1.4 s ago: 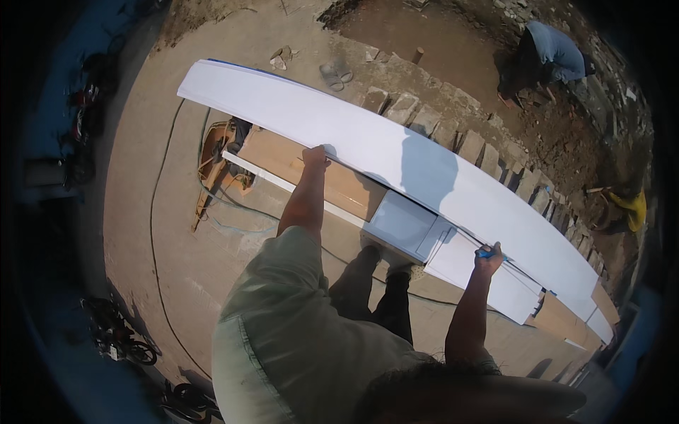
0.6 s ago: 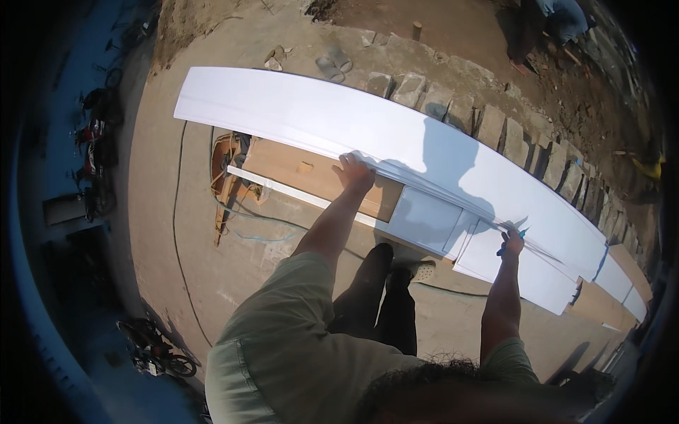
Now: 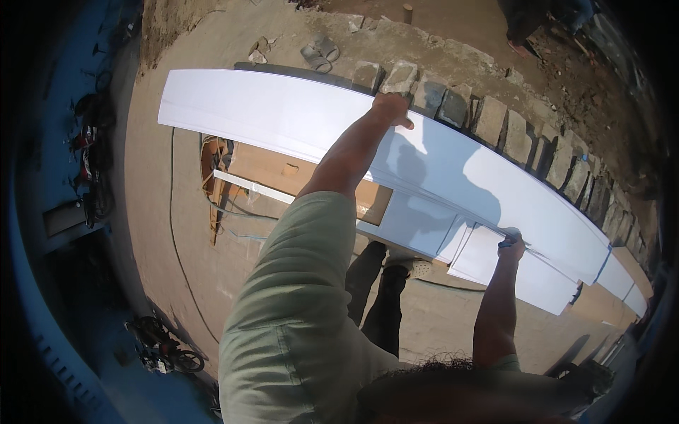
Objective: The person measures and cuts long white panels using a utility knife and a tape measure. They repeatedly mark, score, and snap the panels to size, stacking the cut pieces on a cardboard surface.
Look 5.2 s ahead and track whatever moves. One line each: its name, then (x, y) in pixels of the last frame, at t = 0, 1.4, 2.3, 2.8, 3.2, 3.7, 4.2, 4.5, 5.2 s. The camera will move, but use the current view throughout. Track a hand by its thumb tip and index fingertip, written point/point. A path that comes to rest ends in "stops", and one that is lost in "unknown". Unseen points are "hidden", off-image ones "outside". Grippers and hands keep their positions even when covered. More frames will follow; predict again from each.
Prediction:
blue utility knife: (506, 244) (528, 408) (588, 391) (611, 383) (613, 363) (622, 325) (619, 317) (616, 338) (617, 334)
long white panel: (424, 159) (549, 389) (598, 374) hidden hidden hidden (645, 300) (647, 305) (640, 304)
metal try square: hidden (628, 296) (628, 296) (628, 296) (628, 296) (628, 296) (629, 302) (620, 336) (624, 344)
left hand: (413, 129)/(401, 108) (546, 375)/(535, 358) (607, 355)/(603, 349) unknown
right hand: (519, 231)/(514, 231) (540, 406)/(539, 402) (594, 388)/(593, 387) unknown

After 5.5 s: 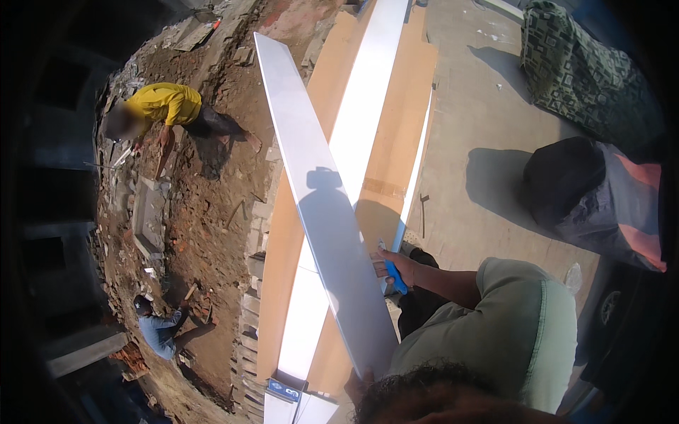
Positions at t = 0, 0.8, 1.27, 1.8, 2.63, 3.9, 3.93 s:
blue utility knife: (392, 271) (428, 258) (424, 238) (439, 281) (436, 285) (422, 254) (421, 255)
long white panel: (334, 238) (381, 263) (365, 289) (405, 293) (414, 286) (390, 232) (389, 233)
long white panel: (302, 323) (302, 323) (302, 323) (298, 335) (305, 320) (320, 248) (321, 250)
left hand: (364, 366)/(361, 362) (343, 341)/(337, 341) (341, 264)/(336, 265) (319, 318)/(325, 320) (314, 331)/(319, 326) (333, 309)/(315, 303) (333, 306)/(316, 299)
right hand: (376, 253)/(370, 260) (415, 237)/(419, 241) (404, 221)/(399, 225) (422, 264)/(421, 267) (426, 267)/(425, 273) (409, 241)/(410, 246) (407, 240)/(409, 244)

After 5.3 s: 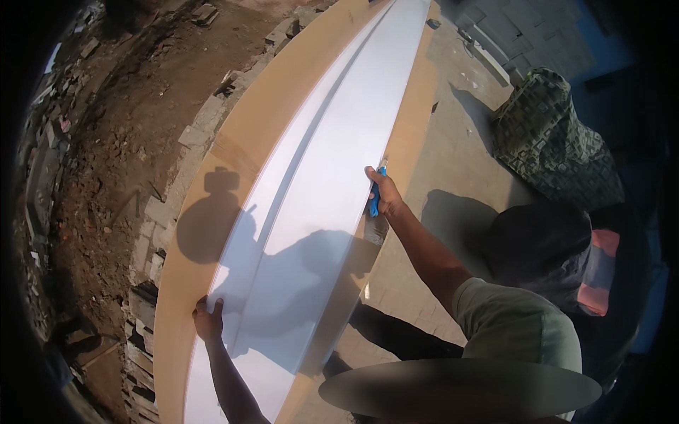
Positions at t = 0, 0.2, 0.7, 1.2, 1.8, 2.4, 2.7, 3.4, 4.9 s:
blue utility knife: (378, 189) (387, 153) (384, 113) (375, 113) (377, 126) (322, 260) (320, 320) (286, 328) (223, 360)
long white panel: (329, 191) (339, 155) (328, 138) (320, 144) (318, 146) (280, 202) (267, 234) (253, 272) (249, 263)
left hand: (218, 303)/(204, 303) (198, 357)/(193, 361) (223, 370)/(220, 389) (214, 380)/(221, 379) (232, 361)/(235, 360) (245, 336)/(228, 342) (218, 332)/(196, 330) (221, 328)/(199, 322) (227, 314)/(208, 305)
right hand: (368, 168)/(365, 176) (377, 132)/(375, 140) (376, 93)/(373, 99) (365, 102)/(369, 103) (367, 118)/(377, 107) (302, 251)/(302, 245) (299, 313)/(302, 309) (272, 315)/(275, 308) (233, 369)/(220, 356)

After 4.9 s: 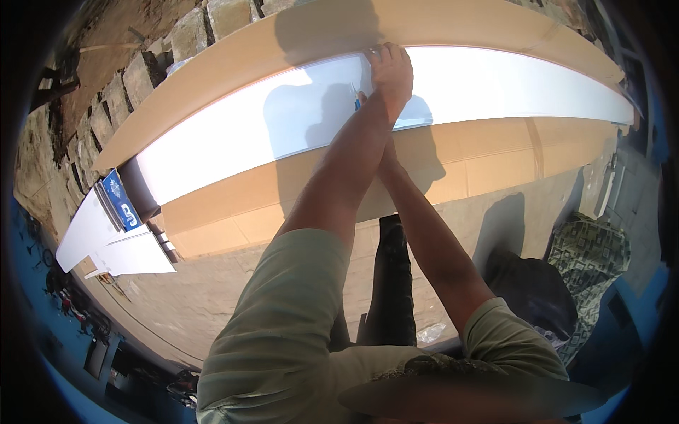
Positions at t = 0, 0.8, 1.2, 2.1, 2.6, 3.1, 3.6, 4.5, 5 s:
blue utility knife: (359, 102) (362, 81) (400, 99) (466, 138) (488, 183) (474, 126) (506, 132) (581, 156) (550, 150)
long white panel: (515, 83) (510, 81) (513, 84) (536, 105) (552, 128) (528, 85) (552, 88) (636, 143) (629, 157)
long white panel: (313, 106) (313, 106) (313, 106) (313, 106) (313, 106) hidden hidden hidden (610, 171)
short white panel piece: hidden hidden hidden (261, 132) (262, 125) (249, 127) (237, 131) hidden hidden
left hand: (403, 78)/(400, 52) (417, 101)/(434, 67) (416, 101)/(435, 69) (393, 79)/(371, 67) (318, 117)/(314, 125) (294, 136)/(306, 129) (318, 128)/(343, 118) unknown
right hand: (354, 122)/(359, 95) (361, 89)/(363, 71) (373, 172)/(383, 157) (459, 136)/(455, 131) (476, 173)/(475, 175) (474, 111)/(468, 113) (508, 116)/(503, 115) (589, 129)/(579, 132) (553, 137)/(544, 132)

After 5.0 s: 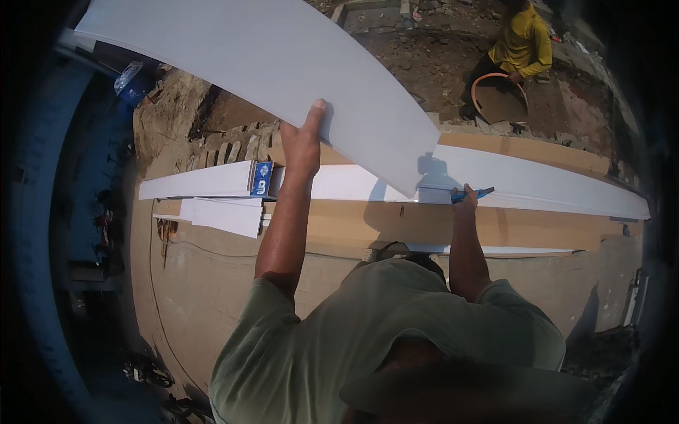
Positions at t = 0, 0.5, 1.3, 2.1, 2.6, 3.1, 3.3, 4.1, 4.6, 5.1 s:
blue utility knife: (472, 194) (473, 222) (480, 242) (348, 237) (264, 255) (354, 285) (340, 280) (236, 249) (229, 223) (178, 205)
long white panel: (541, 188) (523, 199) (503, 206) (362, 211) (308, 245) (227, 263) (196, 268) (183, 237) (158, 214) (157, 194)
long white panel: (536, 208) (514, 223) hidden (374, 233) (328, 238) (255, 264) (222, 278) hidden hidden hidden
short white panel piece: (281, 64) (215, 168) (234, 251) (232, 206) stops
left hand: (316, 104)/(308, 100) (236, 198)/(238, 196) (245, 255)/(245, 258) (269, 249)/(276, 231) (209, 229)/(222, 221) (117, 259)/(123, 249) (104, 273)/(109, 264) (161, 243)/(167, 241) (134, 222)/(140, 219) (148, 201)/(152, 198)
right hand: (467, 184)/(469, 187) (473, 213)/(473, 213) (481, 232)/(483, 233) (348, 223)/(348, 226) (261, 250)/(260, 250) (362, 278)/(358, 276) (346, 274)/(343, 273) (234, 239)/(238, 238) (228, 212)/(229, 218) (177, 197)/(178, 201)

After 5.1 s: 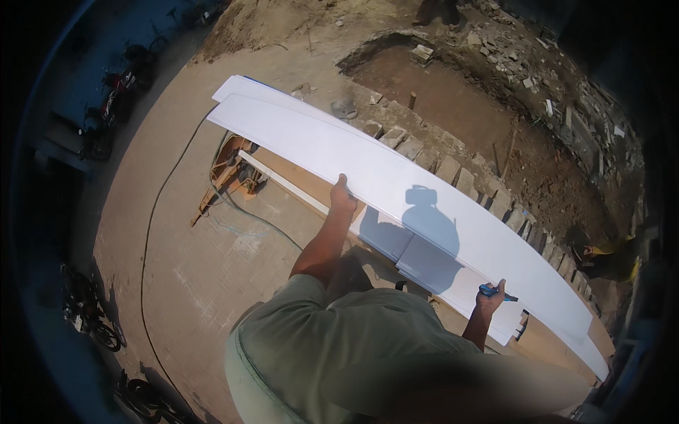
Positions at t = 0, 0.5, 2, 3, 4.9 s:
blue utility knife: (496, 293) (434, 224) (518, 319) (524, 309) (524, 311)
long white panel: (408, 196) (415, 183) (493, 241) (529, 275) (533, 281)
left hand: (341, 173)/(349, 171) (286, 120)/(292, 123) (520, 257)/(519, 246) (544, 251)/(534, 243) (547, 253)/(538, 242)
right hand: (506, 279)/(500, 286) (437, 210)/(435, 215) (522, 312)/(518, 310) (530, 305)/(524, 302) (530, 308)/(524, 304)

